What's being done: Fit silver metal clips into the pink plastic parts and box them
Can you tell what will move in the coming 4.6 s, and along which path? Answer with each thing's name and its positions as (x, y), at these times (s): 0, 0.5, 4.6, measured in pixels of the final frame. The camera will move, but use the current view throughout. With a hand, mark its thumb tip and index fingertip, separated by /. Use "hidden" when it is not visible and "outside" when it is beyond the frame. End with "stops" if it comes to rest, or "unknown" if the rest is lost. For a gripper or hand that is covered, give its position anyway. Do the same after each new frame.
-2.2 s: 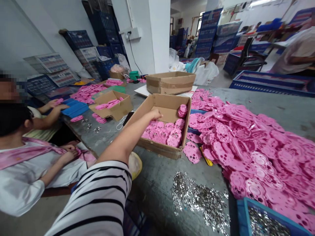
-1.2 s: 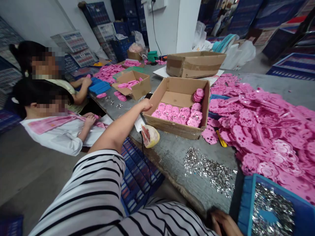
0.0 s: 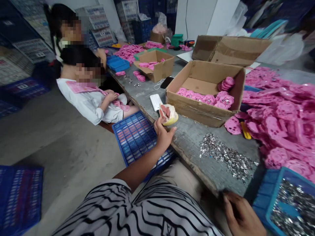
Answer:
pomelo chunk with yellow rind: (168, 115) (169, 113) (224, 187)
left hand: (176, 129)/(163, 117) (167, 114)/(167, 115) outside/(209, 165)
right hand: (225, 200)/(223, 197) (227, 206)/(223, 203) (268, 216)/(262, 213)

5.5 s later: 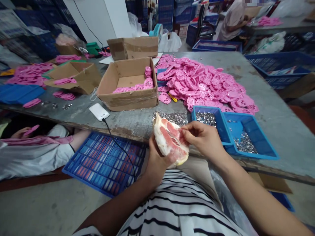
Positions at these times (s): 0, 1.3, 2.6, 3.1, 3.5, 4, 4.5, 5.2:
pomelo chunk with yellow rind: (171, 140) (171, 141) (171, 140) (176, 145) (175, 147) stops
left hand: (178, 152)/(160, 132) (182, 158)/(156, 132) (180, 153)/(161, 134) (182, 160)/(163, 132) (189, 166)/(165, 133) (190, 169)/(169, 134) unknown
right hand: (183, 132)/(181, 133) (192, 140)/(188, 140) (201, 134)/(200, 134) unknown

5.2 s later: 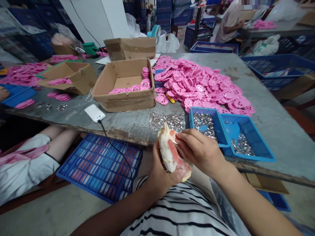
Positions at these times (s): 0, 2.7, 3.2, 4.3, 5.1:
pomelo chunk with yellow rind: (173, 153) hidden (154, 144) (161, 166) (170, 174)
right hand: (178, 140)/(177, 138) (177, 133)/(169, 148) (161, 142)/(162, 128) (165, 164)/(163, 151) (174, 176)/(169, 160)

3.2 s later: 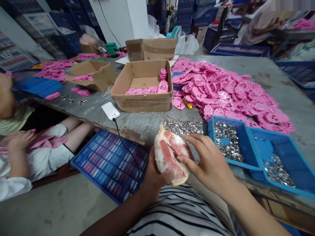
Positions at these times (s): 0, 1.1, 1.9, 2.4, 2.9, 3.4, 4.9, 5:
pomelo chunk with yellow rind: (172, 156) (174, 179) (183, 189) (184, 191) (185, 198) (183, 194) (181, 188) (183, 188)
left hand: (176, 174)/(163, 143) (180, 182)/(171, 153) (183, 192)/(179, 166) (181, 194)/(182, 174) (180, 198)/(182, 173) (178, 195)/(181, 171) (179, 190)/(183, 175) (180, 190)/(185, 176)
right hand: (181, 155)/(183, 139) (179, 177)/(177, 161) (188, 193)/(182, 172) (189, 194)/(181, 178) (189, 199)/(183, 181) (186, 196)/(183, 178) (184, 177)/(180, 172) (185, 178)/(180, 173)

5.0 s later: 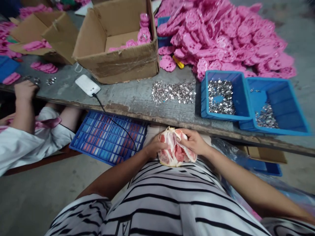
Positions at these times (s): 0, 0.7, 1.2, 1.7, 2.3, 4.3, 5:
pomelo chunk with yellow rind: (175, 147) (174, 149) (173, 152) (169, 151) (163, 146) (114, 145) (114, 145)
peeled pink pomelo segment: hidden hidden hidden hidden (184, 152) (175, 144) (172, 137)
left hand: (171, 149)/(176, 137) (172, 149)/(173, 131) (178, 147)/(175, 132) (170, 139)/(173, 131) (160, 136)/(162, 132) (143, 143)/(140, 138) (166, 143)/(167, 131)
right hand: (176, 139)/(172, 136) (175, 146)/(180, 143) (178, 141)/(179, 140) (177, 144)/(177, 144) (183, 148)/(182, 146) (173, 130)/(179, 133) (164, 147)/(169, 137)

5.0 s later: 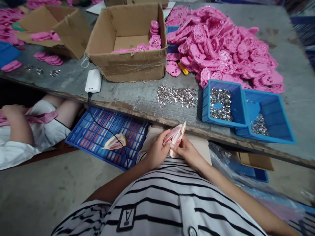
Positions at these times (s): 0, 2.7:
peeled pink pomelo segment: (175, 137) (156, 117)
left hand: (169, 143)/(170, 131) (118, 129)/(132, 126)
right hand: (169, 146)/(172, 137) (167, 113)/(146, 140)

